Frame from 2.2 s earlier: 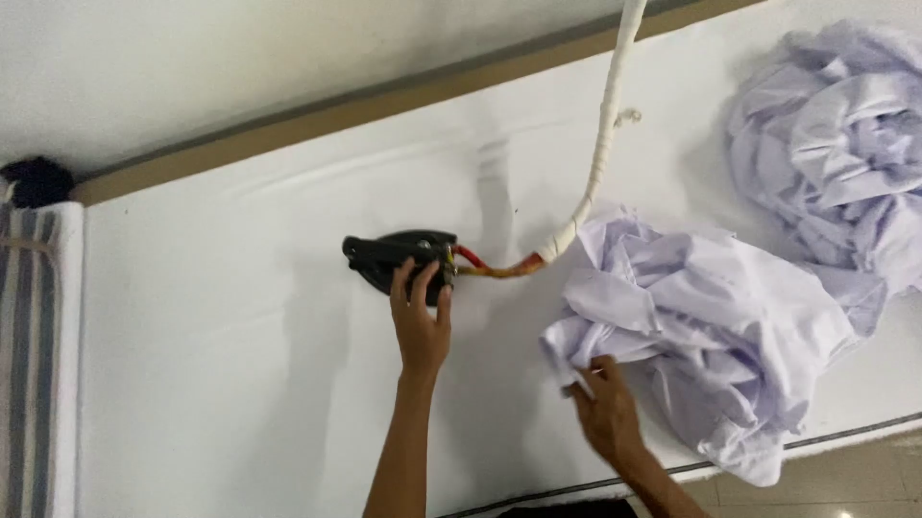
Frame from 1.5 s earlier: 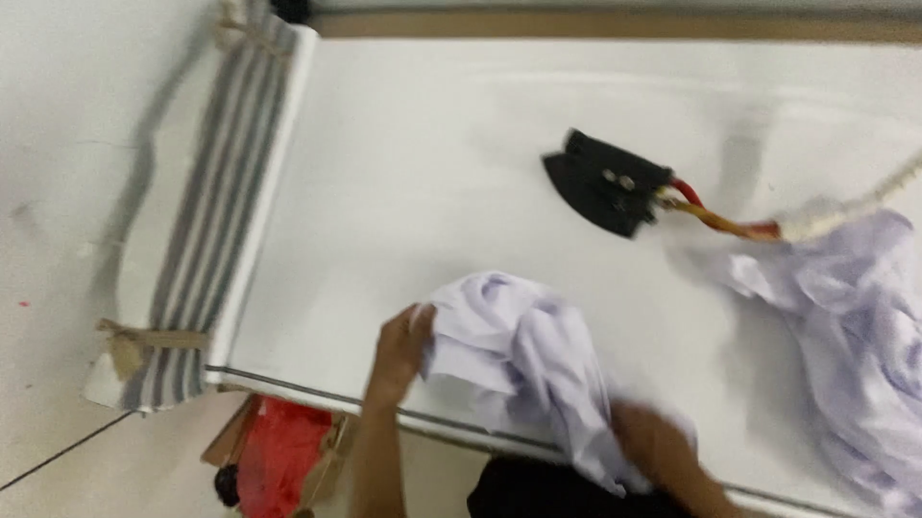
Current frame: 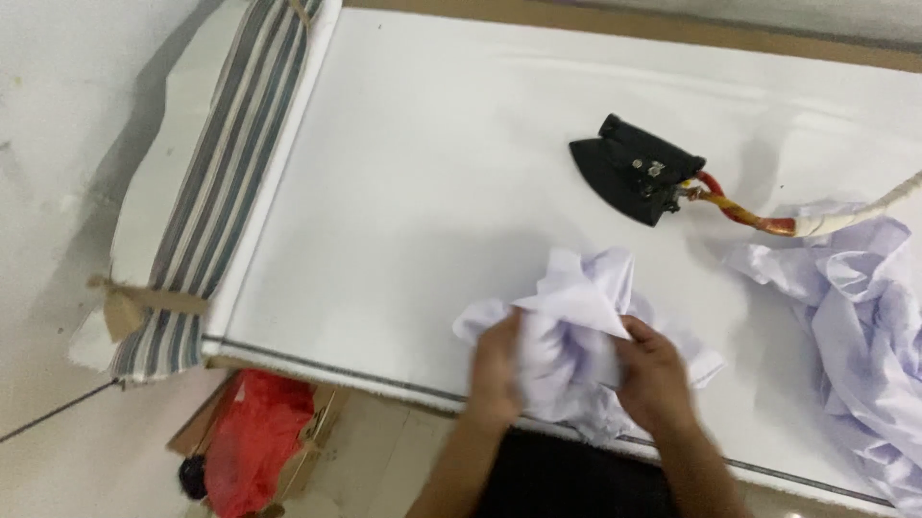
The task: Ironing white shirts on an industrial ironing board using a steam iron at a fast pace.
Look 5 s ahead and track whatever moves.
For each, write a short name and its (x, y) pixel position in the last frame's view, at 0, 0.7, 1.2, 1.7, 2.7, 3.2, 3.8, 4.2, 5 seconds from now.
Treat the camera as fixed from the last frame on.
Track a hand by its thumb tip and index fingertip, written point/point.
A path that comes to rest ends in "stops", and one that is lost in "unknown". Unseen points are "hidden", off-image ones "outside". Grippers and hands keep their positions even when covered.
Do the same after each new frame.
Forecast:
white short-sleeved shirt: (576, 342) (580, 337) (577, 342) (592, 356) outside outside outside (496, 349) (491, 336)
left hand: (533, 347)/(551, 329) (526, 383)/(527, 371) (512, 378)/(498, 394) (549, 430)/(551, 434) outside outside/(558, 491) outside (476, 234)/(468, 254) (475, 244)/(476, 254)
right hand: (598, 341)/(594, 324) (592, 368)/(605, 371) (620, 382)/(632, 386) (651, 385)/(669, 404) (561, 486)/(538, 476) outside/(488, 498) outside (661, 341)/(659, 339) (640, 361)/(645, 345)

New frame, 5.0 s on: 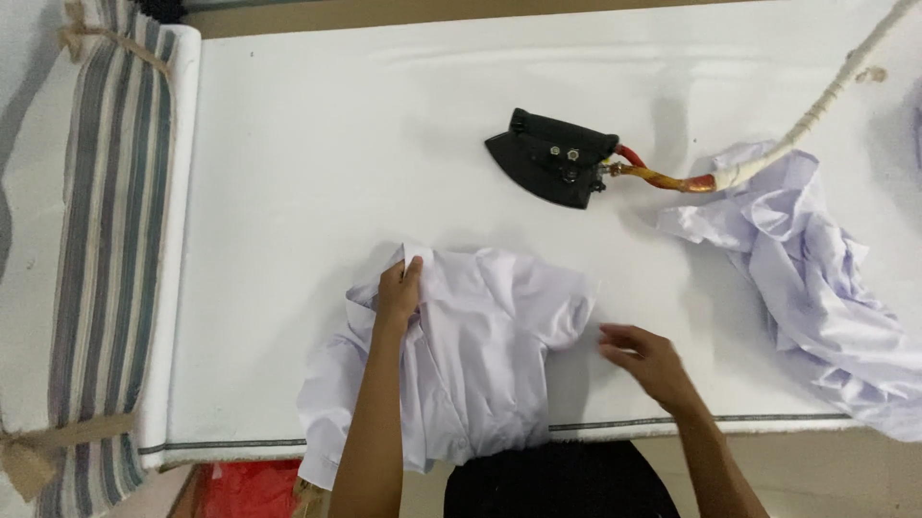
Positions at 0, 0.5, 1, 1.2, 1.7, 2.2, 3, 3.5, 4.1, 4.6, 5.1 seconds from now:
black steam iron: (553, 158) (553, 158) (553, 158) (553, 158) (553, 158) (553, 158) (553, 158) (563, 218) (499, 275) (512, 291) (617, 259)
white short-sleeved shirt: (454, 353) (455, 353) (461, 359) (452, 360) (461, 349) (461, 348) (472, 342) (464, 343) (443, 365) (430, 349) (460, 345)
left hand: (414, 265)/(418, 273) (415, 263)/(417, 271) (410, 262)/(412, 270) (412, 262)/(415, 275) (424, 256)/(419, 252) (442, 248)/(430, 254) (446, 246)/(436, 253) (445, 242)/(440, 255) (428, 257)/(424, 250) (402, 283)/(387, 261) (379, 339)/(376, 338)
right hand: (599, 350)/(600, 330) (612, 352)/(600, 305) (586, 347)/(577, 335) (640, 324)/(628, 325) (571, 305)/(584, 264) (605, 279)/(610, 303) (577, 226)/(587, 210) (561, 230)/(587, 219) (464, 274)/(495, 256) (476, 284)/(499, 271) (595, 239)/(623, 245)

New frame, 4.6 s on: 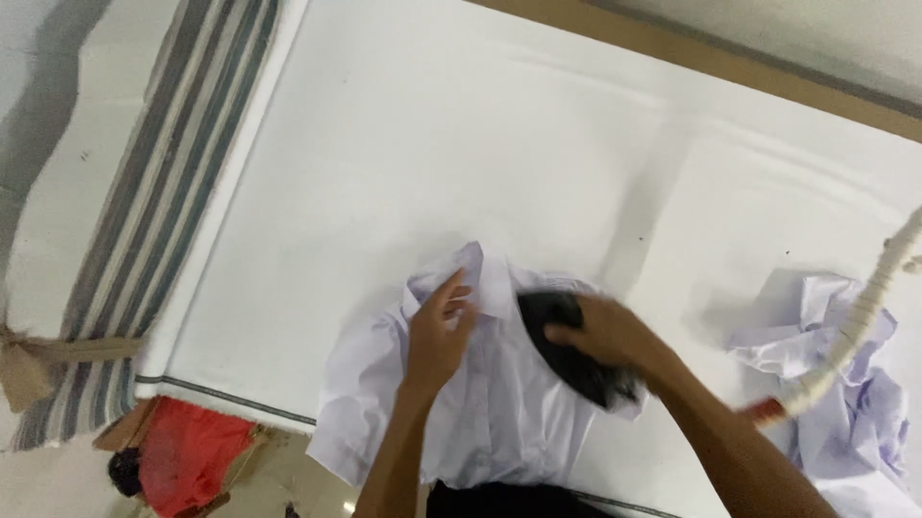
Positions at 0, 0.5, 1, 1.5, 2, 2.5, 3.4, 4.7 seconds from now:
black steam iron: (576, 345) (686, 347) (703, 258) (703, 258) (703, 258) (703, 258) (685, 247) (475, 414)
white short-sleeved shirt: (475, 377) (506, 382) (609, 496) (611, 466) outside (629, 413) (651, 419) (648, 407)
left hand: (469, 300)/(456, 269) (430, 351)/(422, 345) outside outside outside (481, 368)/(468, 360) (523, 421)/(483, 374) (452, 463)/(454, 463)
right hand: (543, 327)/(564, 317) (673, 320)/(692, 332) (647, 318)/(663, 311) (744, 506)/(752, 495) unknown

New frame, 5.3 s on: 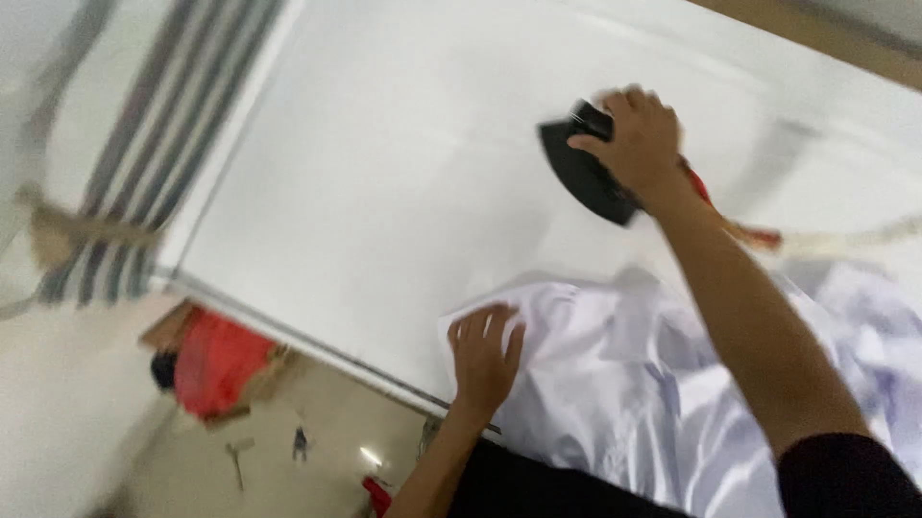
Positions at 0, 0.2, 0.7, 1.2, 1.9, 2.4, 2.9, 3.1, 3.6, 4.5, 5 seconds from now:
black steam iron: (596, 161) (645, 152) (645, 152) (645, 152) (645, 152) (645, 152) (645, 152) (645, 152) (645, 152) (645, 144) (578, 213)
white short-sleeved shirt: (634, 396) (636, 409) (578, 446) (529, 421) (528, 335) (521, 332) (515, 339) (520, 334) (516, 338) (525, 344) (526, 353)
left hand: (525, 331)/(517, 315) (569, 307)/(557, 287) (409, 381)/(413, 366) (320, 344)/(322, 314) (393, 364)/(390, 359) (369, 381)/(365, 376) (508, 278)/(520, 255) (511, 251)/(513, 217) (527, 219)/(528, 198) (528, 235)/(525, 200) (531, 248)/(514, 202)
right hand: (580, 155)/(612, 125) (707, 308)/(730, 295) (770, 513)/(801, 508) (773, 411)/(777, 419) (605, 440)/(606, 455) (593, 477)/(613, 484) (582, 293)/(577, 257) (579, 265)/(577, 237) (575, 234)/(586, 216) (603, 183)/(621, 143) (560, 185)/(599, 194)

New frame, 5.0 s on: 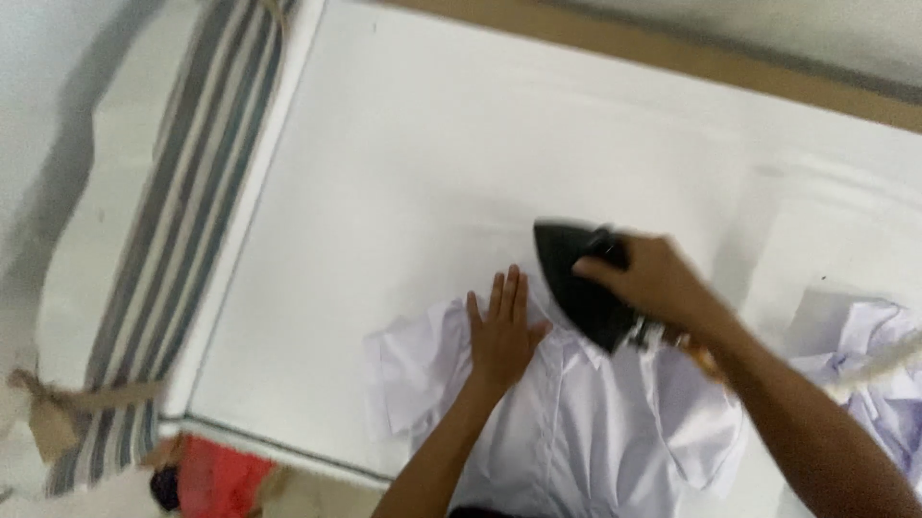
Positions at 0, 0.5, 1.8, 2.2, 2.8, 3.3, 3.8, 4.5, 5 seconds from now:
black steam iron: (591, 282) (534, 309) (443, 473) (553, 438) outside outside (772, 387) stops
white short-sleeved shirt: (562, 417) (562, 417) (562, 399) (539, 413) (520, 393) (558, 418) (552, 412) (550, 299) (549, 293)
left hand: (549, 320)/(522, 276) (474, 318)/(448, 290) (393, 356)/(378, 331) (419, 402)/(404, 377) (710, 402)/(709, 394) (539, 372)/(533, 360) (476, 296)/(458, 285) (583, 225)/(570, 201) (634, 479)/(620, 429)
right hand: (573, 263)/(609, 262) (499, 282)/(537, 286) (393, 489)/(426, 466) (527, 408)/(556, 411) outside (741, 495)/(756, 496) (643, 329)/(662, 315) (682, 334)/(678, 327) (632, 454)/(634, 436)

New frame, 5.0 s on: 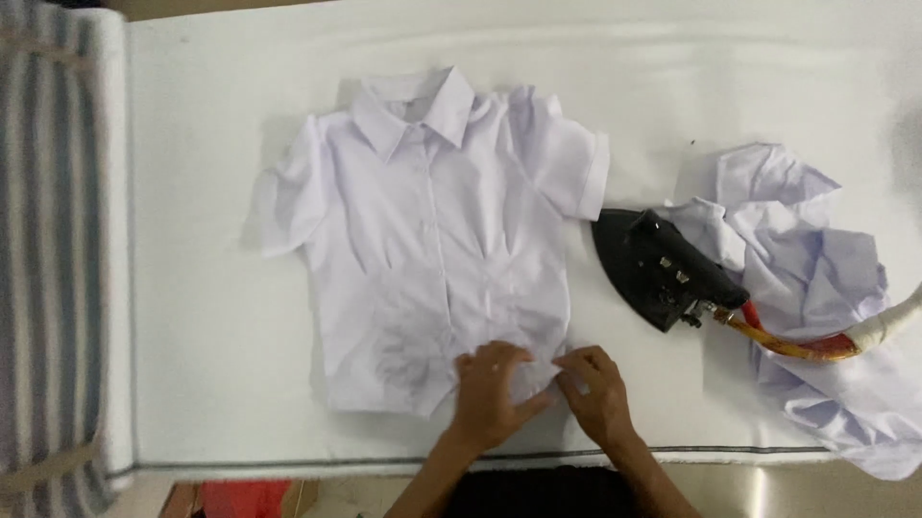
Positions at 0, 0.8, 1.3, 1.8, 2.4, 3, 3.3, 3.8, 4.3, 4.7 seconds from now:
black steam iron: (666, 268) (666, 268) (666, 268) (666, 268) (609, 300) (582, 385) (560, 403) (485, 413) (533, 436) (523, 366)
white short-sleeved shirt: (436, 248) (449, 262) (442, 257) (439, 257) (439, 271) (439, 271) (439, 271) (424, 261) (433, 264) (440, 253)
left hand: (550, 399)/(530, 357) (501, 391)/(501, 384) (570, 246)/(558, 219) (564, 195)/(553, 174) (584, 401)/(578, 374) (483, 392)/(470, 361) (455, 387)/(436, 358) (397, 363)/(399, 358) (445, 396)/(450, 388) (511, 253)/(519, 220)
right hand: (560, 375)/(558, 357) (571, 367)/(575, 348) (571, 380)/(566, 367) (583, 400)/(575, 376) (598, 281)/(621, 275) (546, 378)/(577, 366) (529, 431)/(546, 387) (447, 406)/(486, 402) (507, 430)/(532, 418) (493, 342)/(524, 342)

